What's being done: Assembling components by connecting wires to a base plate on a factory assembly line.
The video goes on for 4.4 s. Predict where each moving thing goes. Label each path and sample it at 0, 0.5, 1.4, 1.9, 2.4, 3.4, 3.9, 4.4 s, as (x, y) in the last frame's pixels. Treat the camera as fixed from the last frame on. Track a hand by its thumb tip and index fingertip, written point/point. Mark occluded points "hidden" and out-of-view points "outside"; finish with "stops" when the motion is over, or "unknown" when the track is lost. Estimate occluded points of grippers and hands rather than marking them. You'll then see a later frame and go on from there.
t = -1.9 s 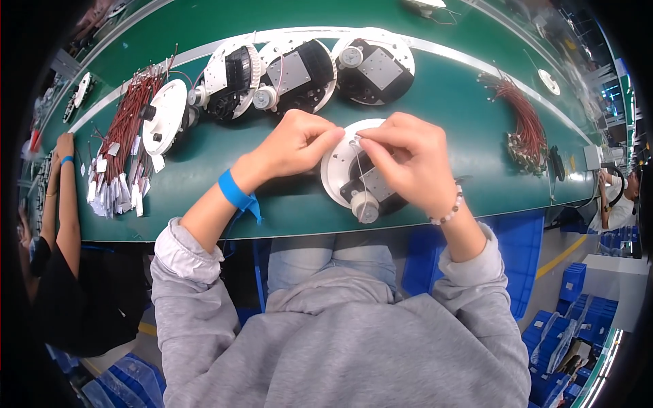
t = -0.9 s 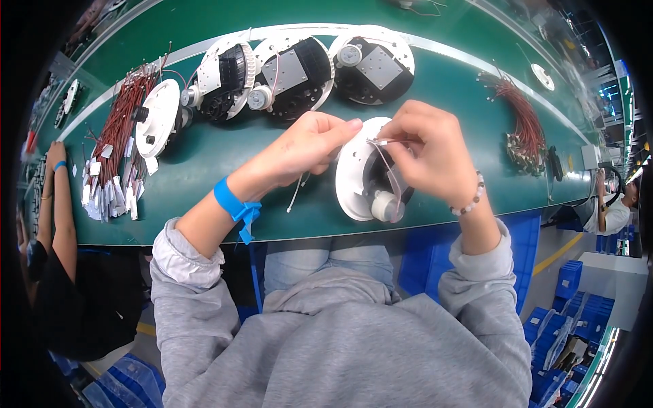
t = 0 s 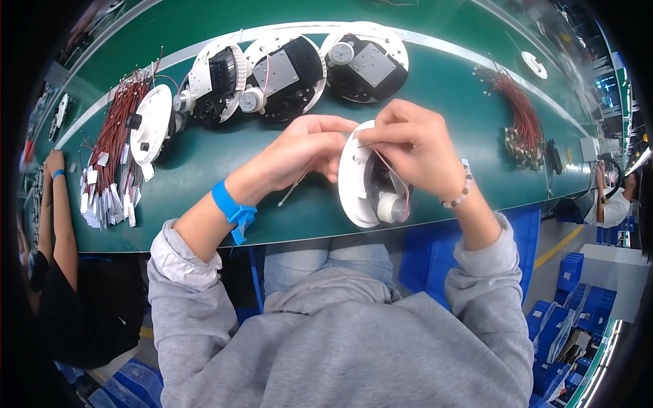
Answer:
white round base plate with motor and wires: (369, 175) (373, 156) (373, 162) (373, 165) (378, 172) (298, 164) (71, 148) hidden
left hand: (350, 139)/(368, 137) (340, 122)/(358, 123) (346, 132)/(354, 130) (350, 144)/(359, 136) (206, 142)/(210, 133) (252, 220)/(245, 203) (79, 146)/(74, 152) unknown
right hand: (378, 139)/(365, 132) (409, 93)/(388, 78) (389, 125)/(395, 125) (381, 133)/(388, 128) (380, 122)/(373, 128) (381, 146)/(370, 145) (398, 150)/(383, 140) (381, 127)/(374, 131)

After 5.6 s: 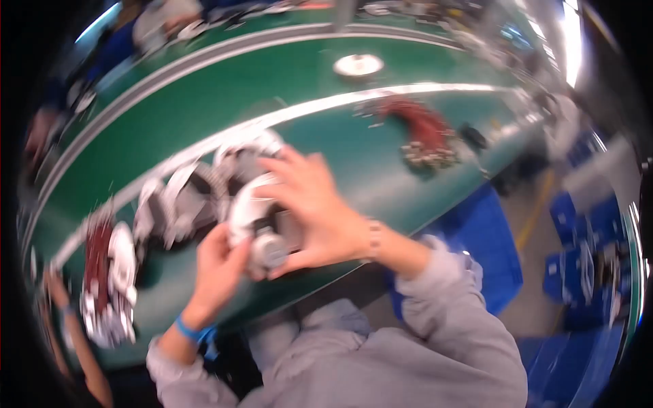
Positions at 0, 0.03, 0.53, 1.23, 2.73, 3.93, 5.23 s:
white round base plate with motor and wires: (265, 222) (274, 229) (282, 231) (296, 239) (300, 235) (303, 228) (310, 233)
left hand: (231, 239)/(233, 227) (245, 246)/(248, 235) (260, 269)/(257, 263) (271, 277)/(271, 267) (252, 253)/(255, 251) (260, 253)/(264, 250) (256, 236)/(262, 231)
right hand: (269, 269)/(247, 183) (280, 275)/(258, 202) (270, 283)/(255, 265) (235, 202)/(214, 205) (284, 216)/(284, 215) (273, 212)/(278, 209) (271, 158)/(257, 187)

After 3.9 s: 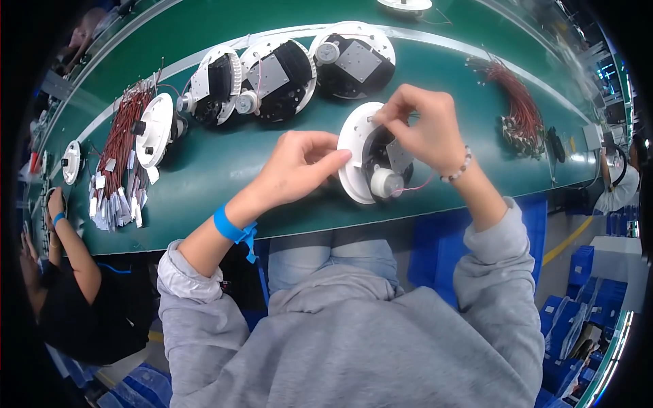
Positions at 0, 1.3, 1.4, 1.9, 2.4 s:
white round base plate with motor and wires: (374, 153) (376, 162) (373, 163) (372, 162) (422, 138)
left hand: (349, 154)/(349, 153) (345, 135)/(351, 133) (336, 132)/(339, 133) (253, 112)/(249, 110) (236, 96)/(225, 77)
right hand: (383, 116)/(392, 115) (414, 60)/(377, 83) (407, 66)/(362, 102) (369, 113)/(372, 121) (430, 97)/(426, 94)

